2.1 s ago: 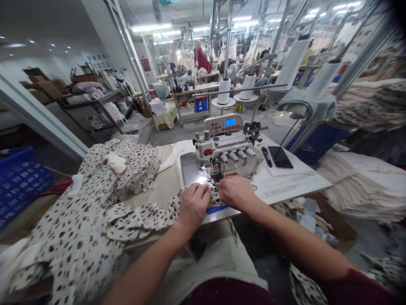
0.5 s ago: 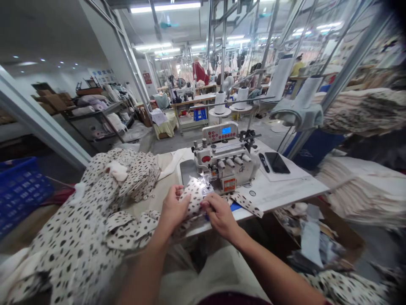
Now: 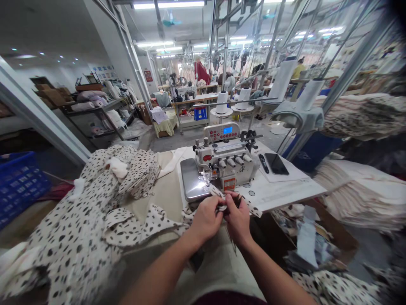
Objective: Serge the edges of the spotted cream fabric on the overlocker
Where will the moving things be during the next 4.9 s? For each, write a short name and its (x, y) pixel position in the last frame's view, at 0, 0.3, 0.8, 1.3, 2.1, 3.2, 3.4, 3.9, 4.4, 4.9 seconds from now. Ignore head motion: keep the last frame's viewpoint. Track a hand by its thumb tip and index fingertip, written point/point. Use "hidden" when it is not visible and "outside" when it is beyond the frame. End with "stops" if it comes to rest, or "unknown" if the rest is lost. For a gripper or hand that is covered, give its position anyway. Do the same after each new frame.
long spotted cream fabric strip: (181, 223) (180, 222) (202, 211) (194, 203) (188, 207) (198, 210) (197, 218) (206, 217) stops
black thread snips: (237, 201) (238, 200) (240, 197) (243, 218) (204, 204) (212, 202) (211, 205) (219, 201) stops
left hand: (220, 213)/(226, 207) (222, 210)/(227, 209) (202, 201)/(200, 188) (163, 165)/(160, 158) (184, 180)/(185, 177) (193, 188)/(194, 186) (196, 198)/(199, 193) (207, 201)/(212, 193) (209, 203)/(212, 194) (211, 204)/(214, 197)

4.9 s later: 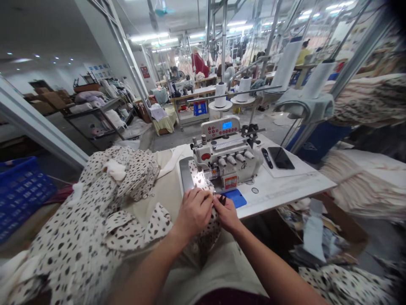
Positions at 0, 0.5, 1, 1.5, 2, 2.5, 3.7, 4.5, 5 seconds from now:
long spotted cream fabric strip: (209, 222) (210, 223) (209, 230) (210, 227) (205, 234) (202, 231) (192, 205) (205, 228) (205, 226)
left hand: (212, 205)/(215, 198) (212, 206)/(216, 199) (213, 206)/(216, 200) (212, 206)/(215, 200) (209, 204)/(212, 197) (206, 198)/(208, 192) (189, 213)/(190, 209) (206, 198)/(212, 194) (208, 198)/(213, 193)
right hand: (213, 198)/(209, 204) (214, 198)/(210, 203) (214, 198)/(209, 202) (213, 199)/(209, 202) (209, 205)/(207, 202) (207, 209)/(208, 209) (213, 197)/(209, 202) (208, 205)/(208, 204) (210, 202)/(208, 203)

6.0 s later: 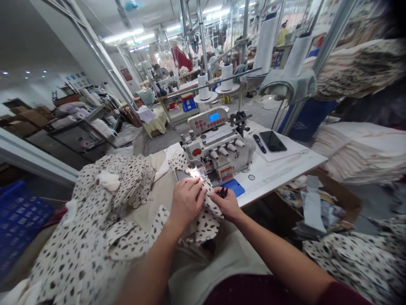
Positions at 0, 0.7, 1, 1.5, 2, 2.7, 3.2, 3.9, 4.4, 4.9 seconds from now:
long spotted cream fabric strip: (207, 219) (202, 210) (202, 209) (199, 202) (197, 183) (194, 184) (202, 193) (205, 213) (207, 211) (208, 212)
black thread snips: (223, 192) (220, 194) (221, 193) (220, 193) (220, 193) (218, 195) (220, 196) (216, 201) (219, 196) (216, 196)
left hand: (204, 191)/(205, 183) (206, 194)/(209, 189) (203, 193)/(207, 190) (202, 194)/(205, 193) (201, 193)/(199, 197) (194, 197)/(197, 195) (203, 248)/(202, 250) (197, 194)/(199, 190) (205, 195)/(207, 188) (205, 195)/(208, 190)
right hand: (210, 194)/(209, 195) (207, 196)/(208, 197) (206, 197)/(207, 197) (205, 197)/(209, 198) (205, 197)/(207, 196) (204, 200)/(209, 196) (209, 201)/(213, 200) (204, 209)/(204, 205) (208, 201)/(206, 197) (206, 202)/(205, 200)

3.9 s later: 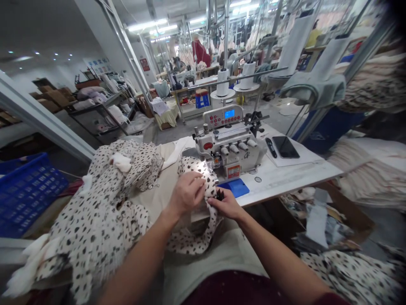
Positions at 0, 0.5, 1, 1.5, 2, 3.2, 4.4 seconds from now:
long spotted cream fabric strip: (208, 203) (211, 202) (212, 204) (210, 192) (209, 194) (204, 188) (203, 178)
black thread snips: (220, 195) (224, 190) (221, 190) (226, 191) stops
left hand: (203, 185)/(205, 181) (210, 187)/(214, 181) (210, 187)/(214, 183) (198, 233)/(199, 231) (212, 207)/(210, 198) (203, 195)/(190, 184) (212, 192)/(212, 183)
right hand: (208, 200)/(208, 197) (212, 193)/(211, 190) (210, 194)/(210, 192) (213, 197)/(213, 194) (214, 202)/(215, 194) (215, 189)/(213, 189) (214, 190)/(212, 191)

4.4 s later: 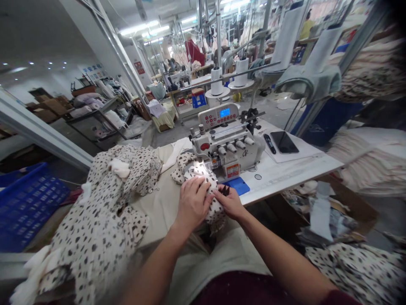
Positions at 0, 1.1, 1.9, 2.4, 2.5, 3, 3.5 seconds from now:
long spotted cream fabric strip: (202, 180) (197, 170) (197, 170) (195, 169) (195, 167) (186, 154) (179, 160)
left hand: (212, 194)/(212, 184) (217, 196)/(219, 187) (217, 196)/(219, 187) (216, 195)/(219, 187) (215, 195)/(218, 187) (205, 178)/(206, 173) (192, 175)/(195, 174)
right hand: (214, 191)/(212, 193) (216, 187)/(213, 190) (216, 187)/(214, 191) (216, 187)/(215, 191) (216, 186)/(214, 191) (221, 184)/(222, 190) (225, 192)/(221, 189)

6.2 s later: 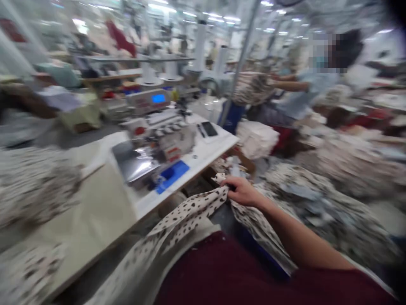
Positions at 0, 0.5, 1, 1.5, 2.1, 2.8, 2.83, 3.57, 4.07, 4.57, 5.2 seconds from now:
long spotted cream fabric strip: (190, 213) (330, 225) (265, 197) hidden hidden hidden hidden hidden hidden hidden hidden
black thread snips: (160, 180) (160, 180) (160, 180) (162, 185) (161, 182) (169, 179) (169, 179) (170, 179) (158, 202) hidden hidden
curved spotted cream fabric piece: hidden hidden hidden hidden hidden (20, 202) (23, 197) (98, 193) (107, 215) (104, 221) (104, 218)

